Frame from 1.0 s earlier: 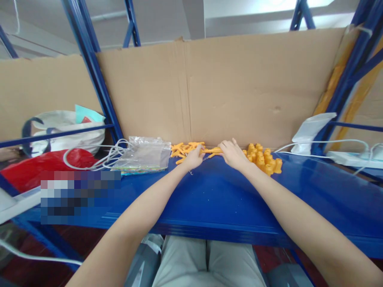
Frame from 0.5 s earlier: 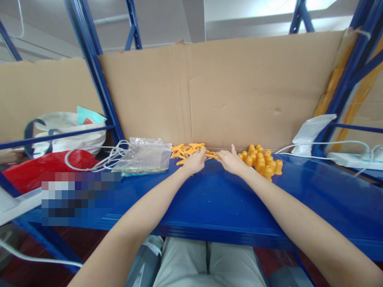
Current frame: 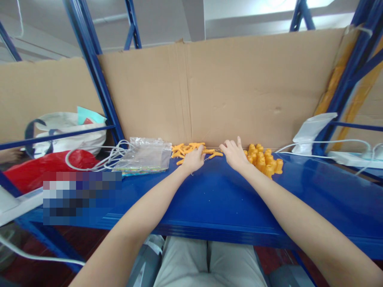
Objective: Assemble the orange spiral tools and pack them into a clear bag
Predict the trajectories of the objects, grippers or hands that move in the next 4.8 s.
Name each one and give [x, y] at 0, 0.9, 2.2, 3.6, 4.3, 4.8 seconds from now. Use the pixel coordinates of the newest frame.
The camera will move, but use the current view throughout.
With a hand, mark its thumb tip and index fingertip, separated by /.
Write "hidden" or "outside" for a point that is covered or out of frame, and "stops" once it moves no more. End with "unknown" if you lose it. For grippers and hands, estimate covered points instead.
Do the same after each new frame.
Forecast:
orange T-handle corkscrew: hidden [202, 161] [205, 163] [206, 158] stops
orange bell-shaped sleeve: hidden [230, 160] [229, 160] [225, 158] [221, 159] [220, 156]
left hand: [203, 154]/[203, 149] [195, 153]/[196, 148] [203, 162]/[204, 164] [201, 158]/[206, 157] [207, 159]/[208, 161] [204, 158]/[208, 157]
right hand: [227, 150]/[220, 150] [227, 154]/[227, 150] [227, 161]/[226, 154] [229, 160]/[224, 158] [220, 162]/[214, 153] [221, 149]/[222, 154]

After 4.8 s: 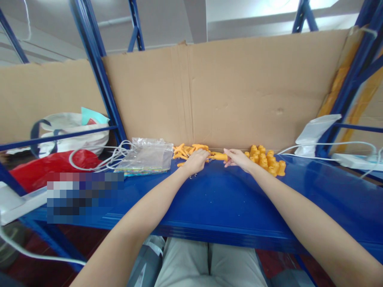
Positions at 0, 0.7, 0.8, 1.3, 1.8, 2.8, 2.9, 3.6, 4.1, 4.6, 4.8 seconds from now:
left hand: [206, 158]/[210, 158] [208, 158]/[210, 158] [208, 159]/[210, 159] [208, 157]/[209, 147] [207, 157]/[209, 154] stops

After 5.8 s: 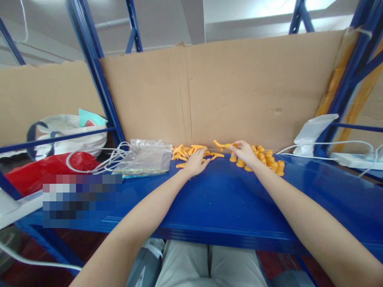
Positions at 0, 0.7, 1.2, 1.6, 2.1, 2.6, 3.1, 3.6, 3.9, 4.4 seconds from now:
orange T-handle corkscrew: [220, 145] [228, 153] stops
orange bell-shaped sleeve: [232, 147] [231, 157] [231, 159] [231, 159] [231, 159] [231, 159] [231, 159] hidden hidden hidden
orange T-handle corkscrew: [217, 156] [217, 156] [217, 156] [215, 153] [210, 164] [210, 165] [213, 166] [210, 161] stops
orange bell-shaped sleeve: hidden hidden hidden hidden hidden [240, 162] [232, 165] [231, 160] [228, 160] [225, 160]
left hand: [209, 159]/[209, 149] [215, 166]/[215, 161] [217, 159]/[219, 157] [217, 146]/[219, 146] [211, 152]/[211, 154] [213, 160]/[210, 155] [212, 170]/[214, 169] [207, 162]/[208, 161] [205, 161]/[206, 160] [209, 161]/[211, 161]
right hand: [228, 145]/[231, 146] [229, 158]/[227, 155] [230, 154]/[231, 154] [238, 154]/[235, 153] [238, 154]/[238, 153] [239, 154]/[238, 153] [229, 163]/[230, 161] [235, 161]/[230, 156] [230, 161]/[227, 159] [222, 164]/[216, 160]

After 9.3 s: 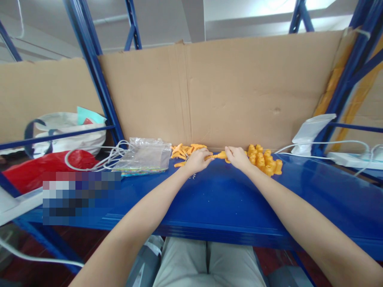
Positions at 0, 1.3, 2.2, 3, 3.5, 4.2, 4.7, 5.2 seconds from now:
orange T-handle corkscrew: [211, 157] [222, 142] [225, 152] stops
orange bell-shaped sleeve: [223, 155] [231, 150] [225, 158] stops
orange T-handle corkscrew: hidden [201, 162] hidden [207, 165] [212, 168] [209, 163] [206, 155] [208, 157]
orange bell-shaped sleeve: hidden hidden hidden hidden hidden [237, 148] [226, 160] [230, 157]
left hand: [212, 158]/[212, 158] [204, 160]/[206, 161] unknown
right hand: [224, 147]/[225, 157] [226, 149]/[227, 145] [227, 156]/[226, 155] [241, 156]/[234, 149] [240, 154]/[235, 152] [237, 147]/[237, 144] [221, 166]/[225, 165] [232, 159]/[230, 156]

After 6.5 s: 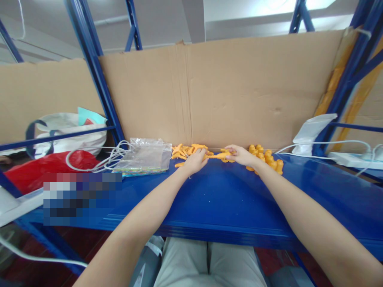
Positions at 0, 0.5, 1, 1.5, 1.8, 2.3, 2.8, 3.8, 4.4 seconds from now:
orange T-handle corkscrew: [210, 157] [210, 156] [210, 156] [210, 156] [210, 155] [210, 156] [209, 156] [213, 145] [220, 153]
orange bell-shaped sleeve: [224, 155] [225, 156] [225, 156] [223, 156] [224, 155] [224, 156] [223, 156] [226, 146] [219, 159]
left hand: [207, 158]/[207, 154] [207, 158]/[208, 154] [208, 158]/[209, 154] [207, 158]/[207, 154] [206, 158]/[207, 153] [207, 158]/[207, 153] [207, 158]/[208, 154] [202, 155]/[202, 150] [197, 162]/[202, 161]
right hand: [225, 157]/[222, 149] [227, 150]/[225, 154] [228, 146]/[228, 161] [225, 153]/[225, 158] [226, 146]/[226, 161] [225, 151]/[226, 158] [224, 153]/[223, 156] [226, 148]/[226, 144] [220, 159]/[217, 159]

